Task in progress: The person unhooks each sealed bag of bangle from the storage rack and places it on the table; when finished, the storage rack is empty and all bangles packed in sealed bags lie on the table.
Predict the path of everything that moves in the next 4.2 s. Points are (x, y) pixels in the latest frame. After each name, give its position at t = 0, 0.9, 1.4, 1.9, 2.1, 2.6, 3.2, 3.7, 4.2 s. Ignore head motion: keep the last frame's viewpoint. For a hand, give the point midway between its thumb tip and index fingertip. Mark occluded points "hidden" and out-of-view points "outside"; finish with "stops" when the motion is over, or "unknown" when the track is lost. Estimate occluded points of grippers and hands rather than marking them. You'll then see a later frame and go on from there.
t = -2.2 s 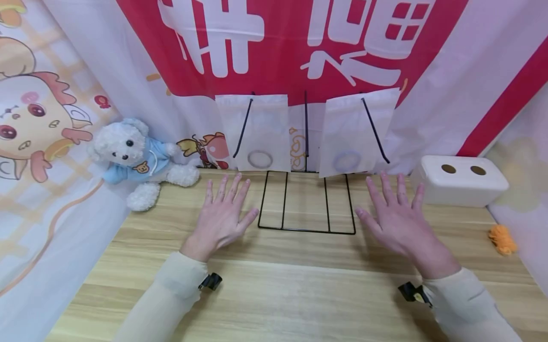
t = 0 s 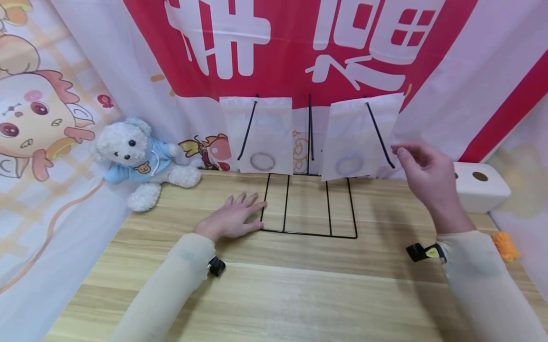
sealed bag with lavender bangle: (359, 138) (359, 138) (359, 138) (357, 138) (356, 137) (356, 138) (357, 139) (359, 142) (360, 151)
right hand: (392, 146) (395, 118) (397, 107) (393, 107) (394, 107) (395, 108) (395, 108) (397, 110) (400, 111)

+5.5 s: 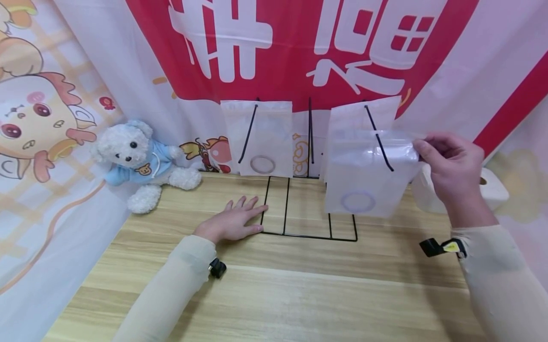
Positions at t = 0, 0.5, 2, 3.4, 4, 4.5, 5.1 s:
sealed bag with lavender bangle: (371, 177) (375, 183) (384, 208) hidden (457, 258) (451, 270) (445, 281)
right hand: (413, 137) (420, 147) (438, 176) unknown

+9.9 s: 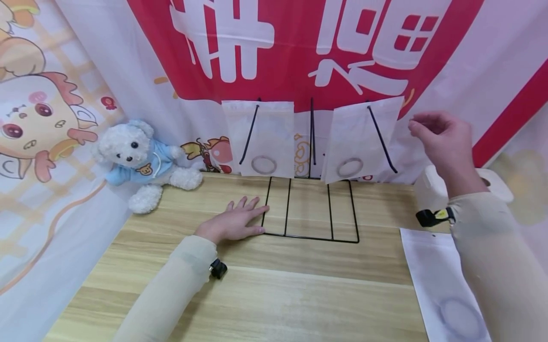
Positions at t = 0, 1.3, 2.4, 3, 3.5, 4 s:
sealed bag with brownish bangle: (360, 140) (360, 140) (360, 142) (364, 148) (365, 152) (365, 157)
right hand: (406, 117) (394, 110) (397, 113) (400, 113) (403, 114) (404, 118)

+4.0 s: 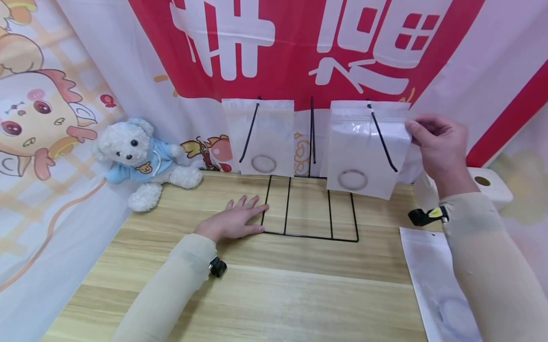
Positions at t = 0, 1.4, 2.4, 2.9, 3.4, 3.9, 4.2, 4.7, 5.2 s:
sealed bag with brownish bangle: (366, 156) (372, 172) (376, 184) (380, 194) (383, 203) (386, 208) (390, 217) (395, 249) (378, 256)
right hand: (405, 117) (416, 139) (421, 152) (428, 164) (435, 171) (439, 177) (443, 188) (447, 223) (417, 218)

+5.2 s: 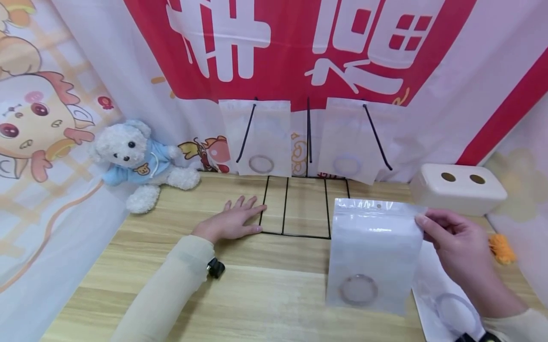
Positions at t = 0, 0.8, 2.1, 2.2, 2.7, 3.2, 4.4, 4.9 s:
sealed bag with brownish bangle: (375, 255) (370, 270) (374, 276) stops
right hand: (412, 216) (393, 222) (392, 233) (392, 233) (390, 233) (391, 232) (403, 186) (409, 159)

